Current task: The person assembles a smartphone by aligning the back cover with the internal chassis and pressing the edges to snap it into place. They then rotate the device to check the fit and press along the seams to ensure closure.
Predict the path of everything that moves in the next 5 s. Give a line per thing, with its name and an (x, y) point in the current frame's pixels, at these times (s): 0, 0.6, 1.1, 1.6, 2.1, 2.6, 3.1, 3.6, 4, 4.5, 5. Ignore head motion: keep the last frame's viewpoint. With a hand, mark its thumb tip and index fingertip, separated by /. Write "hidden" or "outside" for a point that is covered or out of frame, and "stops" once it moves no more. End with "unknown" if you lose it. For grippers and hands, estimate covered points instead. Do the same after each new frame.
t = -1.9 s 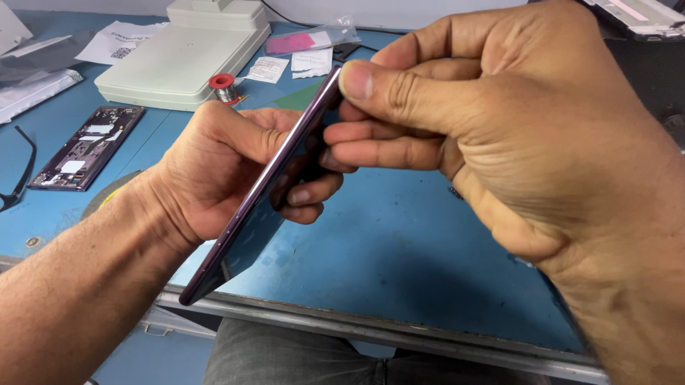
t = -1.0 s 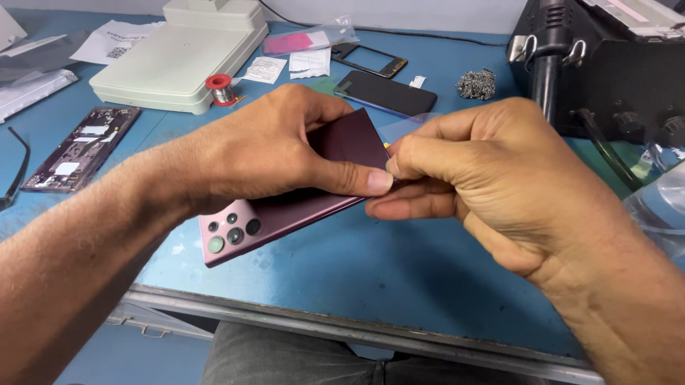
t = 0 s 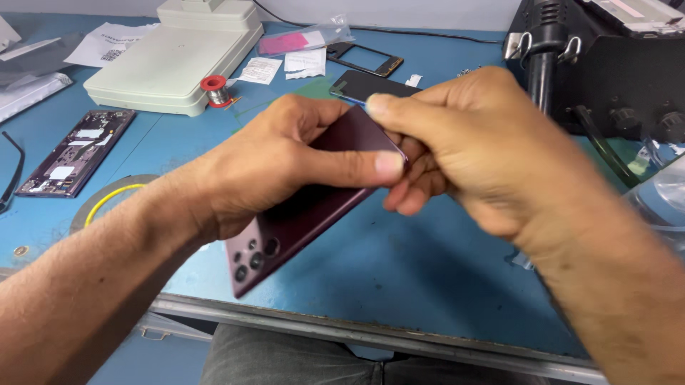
burgundy Samsung smartphone: (316, 200) (292, 202) (291, 214) (302, 224) (340, 180) (357, 188) (353, 177) (374, 155) (352, 134) (352, 155) (361, 173)
left hand: (388, 164)/(388, 164) (344, 110)/(371, 151) (359, 135)/(406, 195) (374, 160)/(402, 196) (397, 121)/(391, 115) (400, 106)/(375, 127) (403, 73)/(397, 100) (412, 70)/(370, 107) (320, 147)/(298, 121) (327, 156)/(301, 146) (340, 172)/(308, 166)
right hand: (382, 100)/(382, 144) (391, 110)/(375, 106) (394, 136)/(383, 118) (415, 146)/(391, 142) (427, 122)/(407, 125) (422, 121)/(411, 129) (440, 134)/(427, 130) (446, 150)/(441, 140) (441, 142)/(430, 115) (441, 131)/(430, 119) (398, 145)/(419, 159)

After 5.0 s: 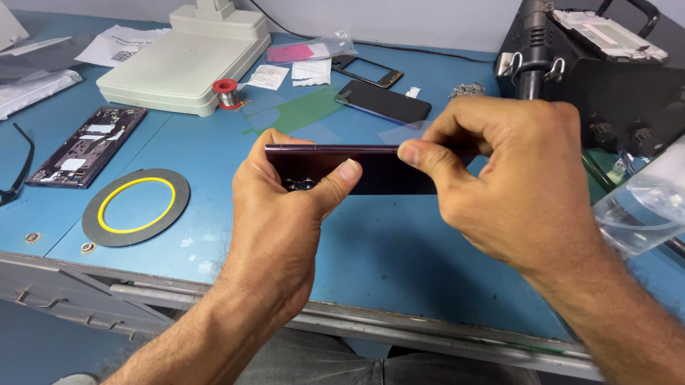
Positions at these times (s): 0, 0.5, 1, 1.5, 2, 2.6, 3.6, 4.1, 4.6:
burgundy Samsung smartphone: (372, 168) (367, 158) (357, 127) (364, 117) (366, 127) (385, 170) (394, 191) (395, 196) (403, 211)
left hand: (353, 166)/(323, 160) (353, 144)/(331, 137) (316, 130)/(319, 126) (328, 119)/(307, 94) (317, 111)/(311, 105) (316, 94)/(323, 121) (360, 184)/(365, 159) (375, 185)/(369, 173) (375, 197)/(374, 186)
right hand: (408, 144)/(426, 157) (363, 130)/(410, 141) (337, 138)/(390, 118) (346, 120)/(370, 107) (347, 132)/(371, 119) (370, 130)/(387, 129) (401, 146)/(391, 132) (396, 125)/(397, 146) (390, 120)/(390, 157)

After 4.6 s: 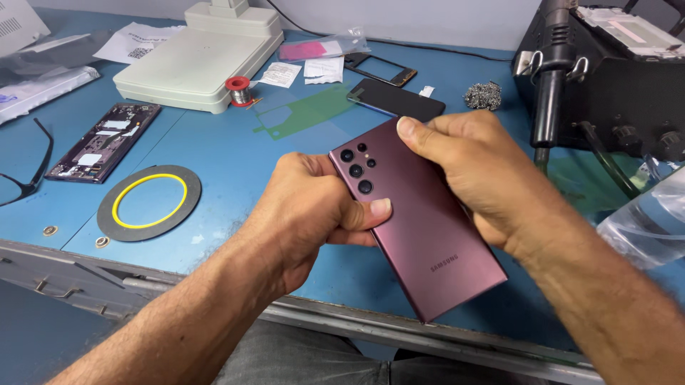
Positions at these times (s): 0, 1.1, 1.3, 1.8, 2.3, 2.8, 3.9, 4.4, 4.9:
burgundy Samsung smartphone: (417, 216) (389, 144) (388, 157) (363, 138) (359, 145) (354, 174) (374, 196) (348, 227) (342, 222)
left hand: (389, 202)/(388, 190) (342, 98)/(342, 116) (350, 110)/(348, 88) (310, 94)/(324, 99) (316, 104)/(319, 107) (329, 140)/(312, 132) (345, 164)/(330, 154) (328, 182)/(308, 161) (320, 176)/(297, 147)
right hand: (406, 124)/(404, 161) (397, 163)/(385, 151) (404, 150)/(373, 154) (404, 157)/(425, 125) (410, 153)/(425, 126) (403, 227)/(409, 168) (426, 185)/(414, 214) unknown

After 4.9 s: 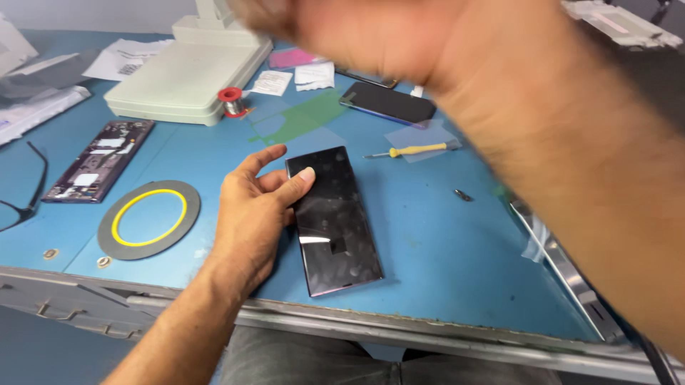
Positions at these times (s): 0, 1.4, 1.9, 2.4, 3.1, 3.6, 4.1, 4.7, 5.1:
burgundy Samsung smartphone: (334, 219) (393, 161) (392, 180) (373, 119) (425, 101) (440, 104) (428, 118) (339, 97) (363, 102)
left hand: (309, 175)/(287, 148) (399, 201)/(389, 160) (401, 202)/(373, 171) (391, 130)/(359, 140) (357, 73)/(457, 70) (365, 71)/(457, 76) (354, 71)/(461, 90) (346, 109)/(371, 83) (347, 116)/(426, 63)
right hand: outside (417, 207)/(397, 197) (420, 229)/(433, 252) (418, 175)/(426, 161) (462, 116)/(489, 81) (472, 118)/(481, 88) (455, 145)/(422, 85) (473, 128)/(453, 129) (411, 175)/(398, 176)

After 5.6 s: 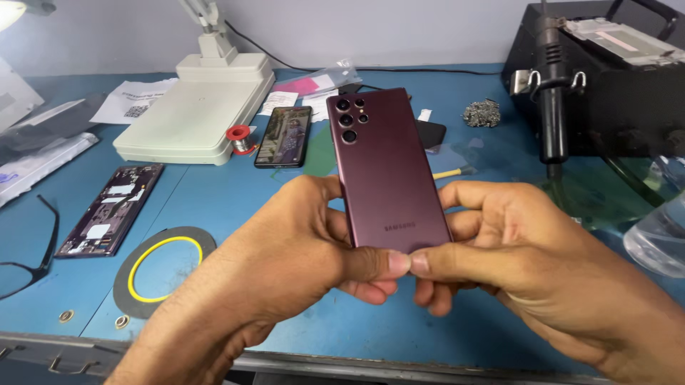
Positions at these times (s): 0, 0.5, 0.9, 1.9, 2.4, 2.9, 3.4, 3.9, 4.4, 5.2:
burgundy Samsung smartphone: (387, 173) (394, 187) (401, 178) (412, 184) (402, 210) (386, 230) (384, 243) (399, 263) (407, 282) (378, 245)
left hand: (397, 264)/(385, 223) (399, 253)/(408, 220) (397, 214)/(411, 215) (360, 174)/(370, 139) (349, 141)/(346, 134) (322, 128)/(339, 185) (403, 215)/(370, 178) (419, 233)/(391, 180) (436, 272)/(416, 219) (371, 256)/(361, 217)
right hand: (415, 259)/(404, 229) (439, 234)/(424, 242) (444, 197)/(435, 235) (471, 168)/(438, 186) (449, 204)/(422, 203) (433, 262)/(428, 250) (435, 237)/(423, 229) (454, 155)/(433, 164) (433, 185)/(426, 198) (443, 174)/(430, 206)

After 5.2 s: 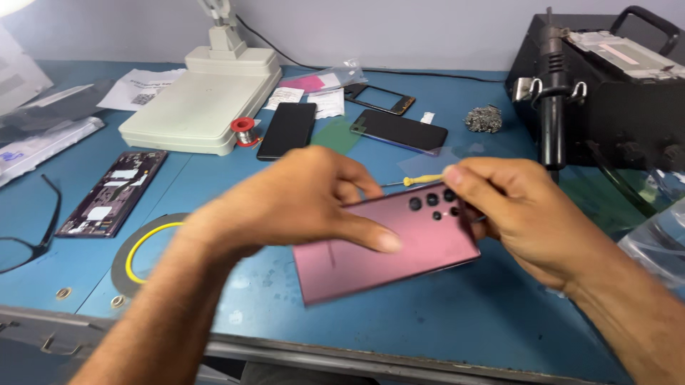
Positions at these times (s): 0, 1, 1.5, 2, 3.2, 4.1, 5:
burgundy Samsung smartphone: (385, 241) (404, 242) (393, 237) (399, 249) (387, 246) (373, 265) (378, 229)
left hand: (379, 250)/(369, 212) (411, 213)/(382, 213) (387, 190)/(375, 209) (390, 183)/(355, 172) (403, 214)/(401, 191) (387, 233)/(385, 230) (374, 230)/(348, 218)
right hand: (455, 175)/(438, 205) (430, 213)/(437, 230) (397, 196)/(429, 219) (399, 206)/(386, 211) (429, 161)/(412, 161) (403, 159)/(402, 204) (431, 225)/(424, 218)

